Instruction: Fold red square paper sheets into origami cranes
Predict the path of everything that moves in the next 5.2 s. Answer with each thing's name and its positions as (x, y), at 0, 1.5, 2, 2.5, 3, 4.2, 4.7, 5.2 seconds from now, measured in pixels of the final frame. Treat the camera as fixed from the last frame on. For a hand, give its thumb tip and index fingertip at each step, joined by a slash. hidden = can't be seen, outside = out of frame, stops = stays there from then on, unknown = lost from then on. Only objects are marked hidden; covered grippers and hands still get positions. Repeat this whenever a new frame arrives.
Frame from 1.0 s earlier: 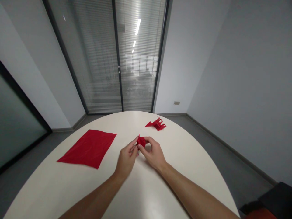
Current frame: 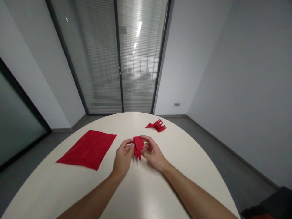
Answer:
left hand: (135, 143)/(134, 141) (138, 145)/(137, 143) (141, 146)/(139, 144) (136, 144)/(137, 144) (136, 143)/(136, 144) (141, 147)/(139, 146) (139, 145)/(138, 146) (137, 143)/(138, 145)
right hand: (140, 153)/(140, 138) (141, 149)/(143, 134) (142, 148)/(138, 137) (141, 152)/(136, 143) (145, 143)/(143, 142) (143, 142)/(143, 141) (144, 144)/(142, 140) (146, 141)/(144, 141)

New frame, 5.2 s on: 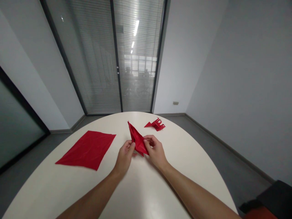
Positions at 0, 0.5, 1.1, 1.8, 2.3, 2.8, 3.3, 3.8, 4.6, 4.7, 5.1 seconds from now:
red origami paper crane: (139, 142) (138, 142) (141, 146) (139, 142) (139, 141) (142, 146) (144, 143) (138, 145) (136, 147) stops
left hand: (136, 142)/(136, 144) (135, 144)/(133, 145) (138, 149)/(139, 145) (138, 147)/(135, 145) (136, 147)/(135, 145) (133, 153)/(140, 154) (135, 149)/(142, 149) (135, 144)/(130, 137) (130, 142)/(129, 144) (128, 143)/(128, 144) (126, 141)/(126, 142)
right hand: (144, 140)/(143, 139) (144, 143)/(146, 137) (143, 142)/(142, 141) (145, 139)/(142, 136) (146, 138)/(146, 135) (142, 145)/(144, 138) (147, 143)/(147, 136) (141, 145)/(141, 136) (148, 148)/(142, 142) (148, 148)/(141, 142) (143, 147)/(140, 134)

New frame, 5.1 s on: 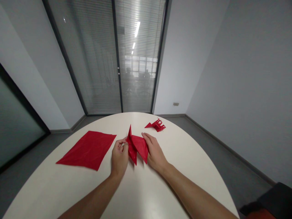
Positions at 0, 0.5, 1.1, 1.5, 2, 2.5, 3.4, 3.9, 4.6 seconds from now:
red origami paper crane: (137, 147) (138, 143) (142, 144) (142, 143) (140, 143) (140, 143) (144, 144) (141, 143) (132, 138)
left hand: (127, 142)/(127, 142) (133, 145)/(133, 145) (135, 151)/(136, 151) (136, 151)/(135, 142) (132, 146)/(133, 141) (132, 148)/(132, 141) (129, 136)/(129, 136) (128, 135)/(129, 138) (122, 132)/(124, 134)
right hand: (144, 147)/(141, 134) (141, 148)/(141, 145) (145, 146)/(143, 144) (148, 144)/(147, 144) (148, 145)/(147, 137) (149, 141)/(146, 141) (156, 136)/(157, 130) (154, 135)/(153, 137) (138, 158)/(137, 153)

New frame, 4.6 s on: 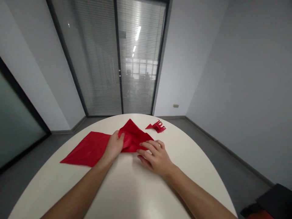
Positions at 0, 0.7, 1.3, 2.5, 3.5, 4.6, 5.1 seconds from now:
red origami paper crane: (134, 138) (141, 141) (147, 148) (146, 156) (149, 153) (137, 136) (139, 123)
left hand: (125, 133)/(126, 134) (133, 140)/(129, 137) (139, 144)/(142, 146) (142, 152)/(141, 159) (139, 140)/(141, 142) (122, 127)/(124, 126) (125, 124)/(125, 123)
right hand: (139, 156)/(139, 152) (149, 150)/(148, 154) (151, 150)/(154, 154) (150, 149)/(151, 147) (152, 145)/(151, 137) (150, 144)/(149, 137) (155, 136)/(154, 135)

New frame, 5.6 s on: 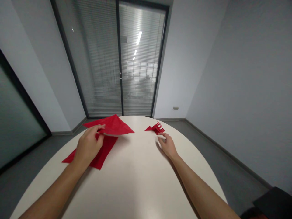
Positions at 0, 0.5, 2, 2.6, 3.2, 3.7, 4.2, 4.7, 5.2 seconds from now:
red origami paper crane: (111, 126) (94, 148) stops
red origami paper crane: (159, 130) (159, 130) (137, 140) (141, 144) stops
left hand: (101, 134)/(105, 128) (93, 162)/(95, 153) (137, 144)/(138, 141) (139, 146)/(143, 144) (139, 145)/(141, 142) (137, 144)/(141, 143) (140, 145)/(141, 142) stops
right hand: (159, 138)/(158, 135) (157, 141)/(157, 135) (144, 145)/(140, 139) (143, 147)/(148, 133) (142, 149)/(142, 139) (142, 150)/(142, 137) (142, 146)/(143, 147) (142, 146)/(142, 146) (144, 149)/(142, 142)

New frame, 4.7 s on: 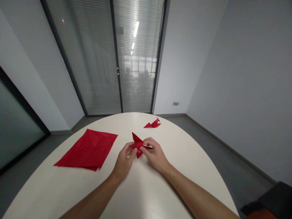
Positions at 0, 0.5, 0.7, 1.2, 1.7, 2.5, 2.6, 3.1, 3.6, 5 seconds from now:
red origami paper crane: (139, 145) (139, 146) (138, 147) (139, 145) (139, 149) (140, 149) (139, 148) (140, 151) (143, 150) (144, 149)
left hand: (138, 147)/(137, 144) (138, 149)/(138, 144) (138, 149)/(138, 144) (138, 151)/(138, 141) (140, 153)/(137, 143) (135, 147)/(136, 147) (135, 146)/(135, 145) (137, 148)/(138, 144) (139, 150)/(139, 150) (139, 152)/(142, 150)
right hand: (140, 147)/(140, 147) (143, 150)/(140, 143) (143, 151)/(139, 148) (143, 148)/(139, 143) (143, 150)/(140, 145) (143, 148)/(143, 140) (143, 149)/(142, 141) (144, 147)/(141, 143) (145, 142)/(145, 139) (147, 140)/(149, 139)

